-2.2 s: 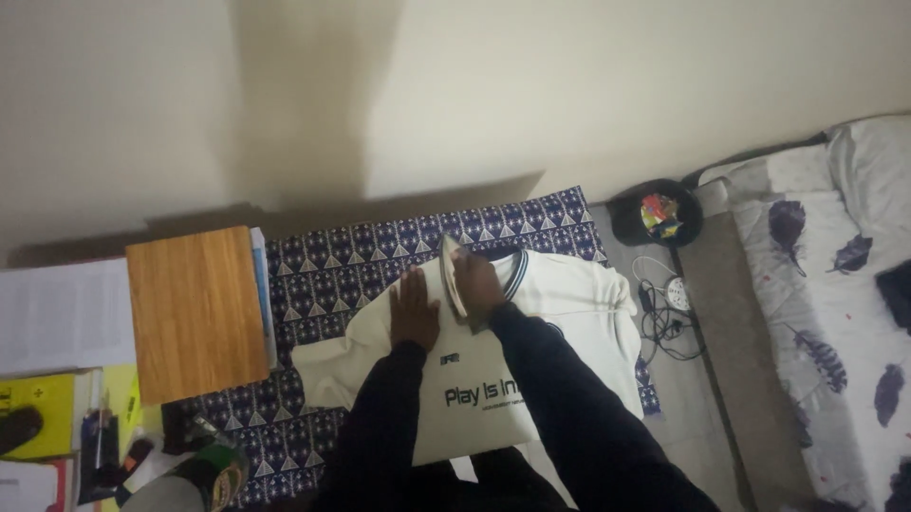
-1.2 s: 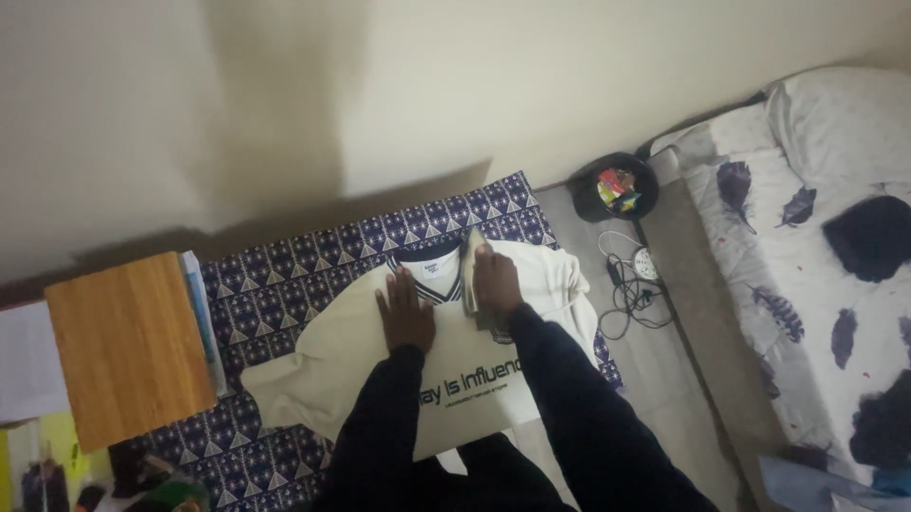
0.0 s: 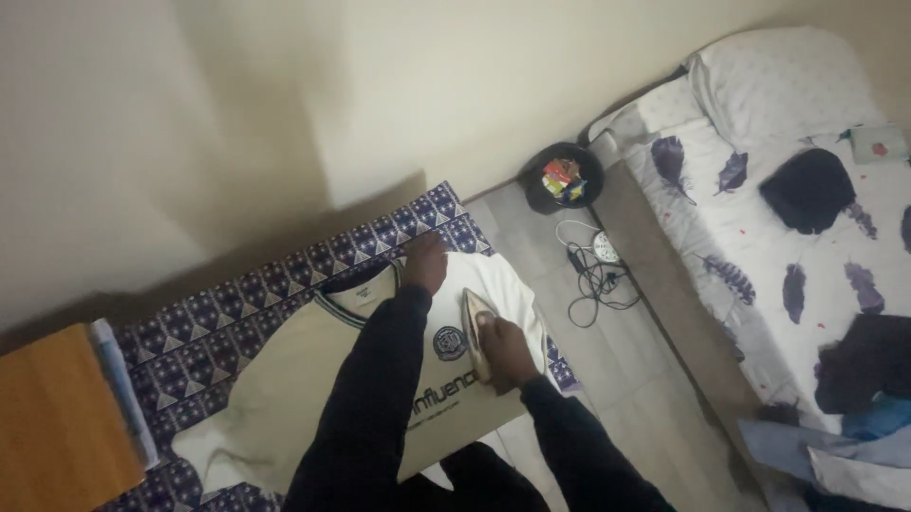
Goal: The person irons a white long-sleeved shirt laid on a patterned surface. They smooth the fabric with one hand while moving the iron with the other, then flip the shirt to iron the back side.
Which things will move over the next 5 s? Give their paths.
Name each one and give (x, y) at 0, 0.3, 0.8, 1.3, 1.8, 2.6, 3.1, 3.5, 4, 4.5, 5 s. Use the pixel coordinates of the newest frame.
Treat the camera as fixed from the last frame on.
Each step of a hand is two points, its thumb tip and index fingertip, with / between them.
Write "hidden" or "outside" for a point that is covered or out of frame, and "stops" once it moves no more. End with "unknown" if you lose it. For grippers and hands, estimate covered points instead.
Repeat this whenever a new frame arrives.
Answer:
clothes iron: (483, 336) (497, 342) (546, 308) (464, 294) (439, 299) (472, 290) (432, 295) (436, 344) (425, 377) (452, 402) (504, 395)
left hand: (443, 251)/(444, 252) (463, 248)/(468, 247) (431, 255)/(432, 256) (410, 274)/(394, 270) (395, 279)/(393, 260) (395, 282)/(383, 257) (401, 314)/(389, 299) (391, 310)/(391, 299) (370, 365)/(376, 362) (415, 393)/(400, 359) (449, 367)/(432, 331)
right hand: (482, 316)/(487, 338) (493, 328)/(501, 347) (547, 327)/(544, 307) (461, 272)/(461, 296) (433, 302)/(431, 287) (471, 270)/(478, 281) (428, 289)/(428, 281) (432, 345)/(431, 331) (419, 372)/(418, 357) (438, 391)/(444, 388) (501, 378)/(509, 393)

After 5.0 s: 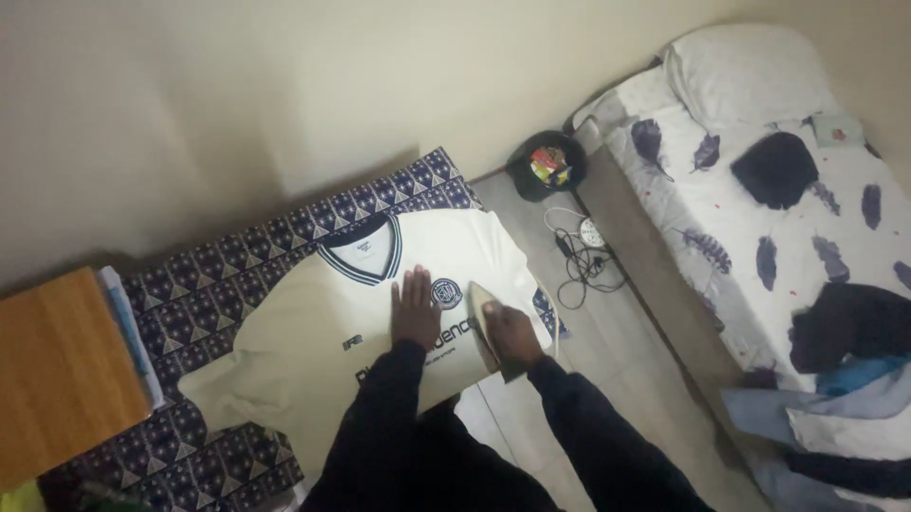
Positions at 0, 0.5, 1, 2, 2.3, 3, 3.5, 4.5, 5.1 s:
clothes iron: (491, 324) (484, 286) (525, 339) (542, 352) (580, 357) (618, 262) (564, 219) (438, 172) (438, 187)
left hand: (440, 307)/(425, 273) (457, 299)/(439, 265) (463, 304)/(435, 260) (445, 315)/(382, 291) (458, 314)/(420, 298) (496, 300)/(460, 292) (475, 292)/(447, 286) (426, 300)/(422, 294) (396, 331)/(395, 326)
right hand: (488, 306)/(496, 325) (484, 277)/(488, 270) (525, 319)/(524, 334) (533, 326)/(536, 339) (567, 343)/(569, 350) (604, 256)/(591, 246) (558, 211)/(541, 199) (448, 183)/(450, 180) (457, 187)/(463, 191)

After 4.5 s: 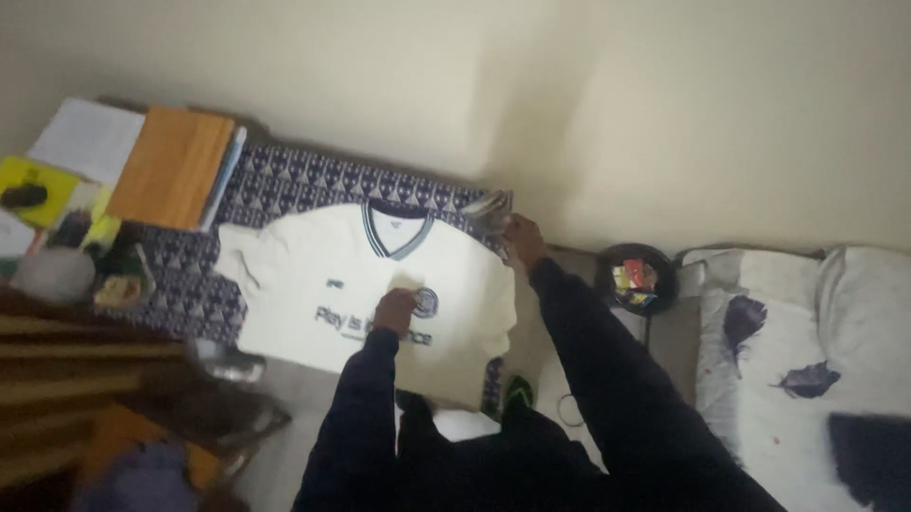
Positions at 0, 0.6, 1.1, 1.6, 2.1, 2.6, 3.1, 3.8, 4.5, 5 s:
clothes iron: (490, 212) (475, 222) stops
white shirt with striped collar: (373, 296) (373, 296) (373, 296) (373, 296) (339, 298) (321, 313) (264, 323) (176, 377) (146, 324) (86, 246)
left hand: (418, 302)/(420, 296) (380, 307)/(382, 303) (385, 315)/(390, 307) (402, 296)/(410, 296) (382, 293)/(388, 292) (318, 314)/(321, 307) (227, 339)/(248, 321) outside outside outside
right hand: (498, 227)/(503, 226) (501, 234)/(505, 241) (503, 259)/(512, 242) (497, 288)/(499, 261) (387, 344)/(380, 323) (357, 332)/(355, 329) (279, 314)/(257, 287) (265, 393)/(284, 350) (277, 450)/(353, 389) (257, 307)/(330, 230)

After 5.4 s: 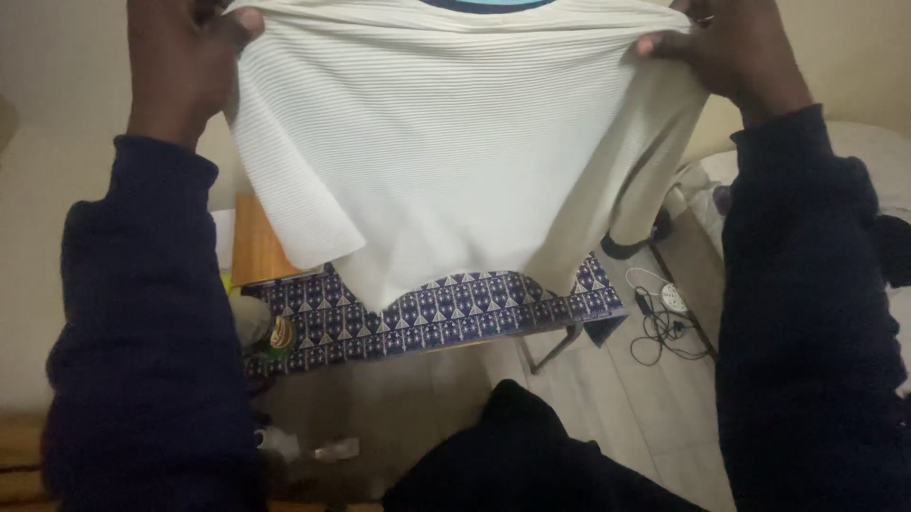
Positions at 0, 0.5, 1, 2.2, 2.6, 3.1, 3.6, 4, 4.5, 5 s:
white shirt with striped collar: (463, 142) (458, 176) (445, 234) (456, 263) (455, 268) (447, 245) (451, 265) (450, 276) stops
left hand: (252, 33)/(228, 25) (298, 53)/(280, 44) (338, 152)/(336, 147) (369, 315)/(359, 322) (358, 314)/(354, 319) (354, 263)/(364, 263) (366, 302)/(355, 319) (366, 344)/(353, 352) (361, 374)/(353, 371) (366, 353)/(348, 341)
right hand: (641, 49)/(666, 11) (594, 59)/(618, 41) (515, 138)/(526, 130) (566, 287)/(553, 263) (576, 265)/(560, 267) (543, 252)/(544, 227) (560, 297)/(560, 274) (559, 307)/(565, 304) (571, 322)/(578, 317) (519, 319)/(516, 313)

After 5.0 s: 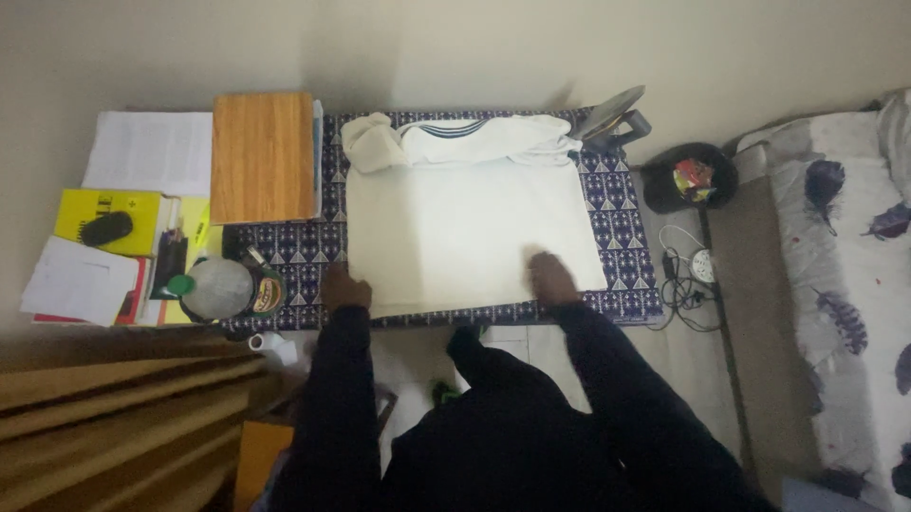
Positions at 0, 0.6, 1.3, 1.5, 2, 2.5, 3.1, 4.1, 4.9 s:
clothes iron: (612, 121) (612, 121) (612, 121) (612, 121) (612, 121) (612, 121) (612, 121) (613, 121) (458, 249)
white shirt with striped collar: (467, 216) (467, 216) (468, 220) (463, 222) (463, 228) (467, 223) (463, 197) stops
left hand: (362, 284)/(343, 268) (415, 319)/(413, 300) (346, 305)/(343, 308) (350, 311)/(346, 309) (356, 301)/(346, 293) (346, 309)/(341, 299) (377, 307)/(368, 287) (470, 258)/(468, 247) (390, 269)/(386, 260)
right hand: (534, 272)/(532, 264) (473, 269)/(475, 266) (564, 303)/(571, 302) (597, 348)/(605, 334) (596, 286)/(608, 271) (607, 291)/(610, 282) (567, 302)/(581, 279) (629, 123)/(632, 124) (454, 222)/(453, 232)

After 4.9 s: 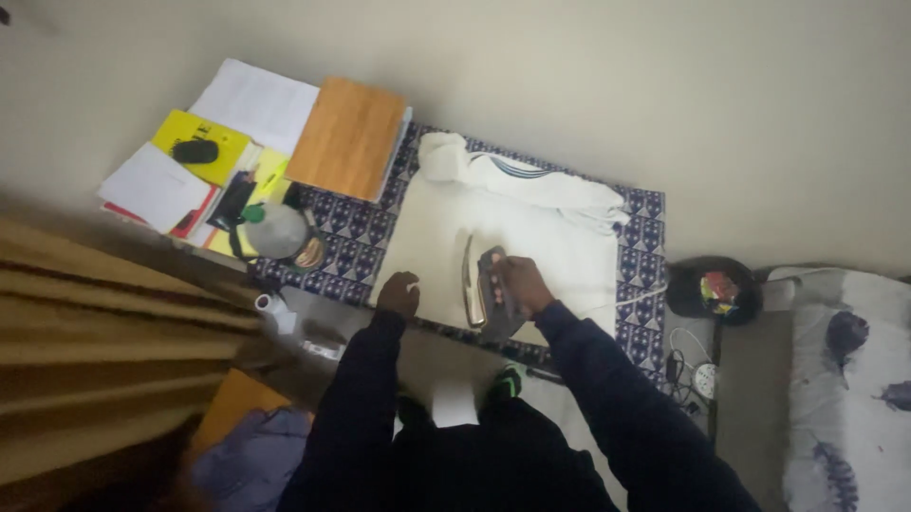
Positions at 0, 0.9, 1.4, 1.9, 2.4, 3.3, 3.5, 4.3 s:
clothes iron: (488, 289) (429, 251) (420, 217) (413, 203) (400, 248) (385, 292) (393, 271) (401, 295)
left hand: (418, 286)/(417, 276) (387, 290)/(384, 283) (393, 305)/(386, 299) (393, 305)/(384, 301) (393, 312)/(384, 304) (378, 310)/(375, 310) (374, 308)/(372, 313) (371, 286)/(372, 286)
right hand: (494, 263)/(490, 272) (438, 226)/(443, 246) (427, 198)/(429, 214) (420, 183)/(423, 200) (408, 233)/(412, 247) (389, 283)/(398, 295) (402, 259)/(403, 273) (404, 303)/(413, 302)

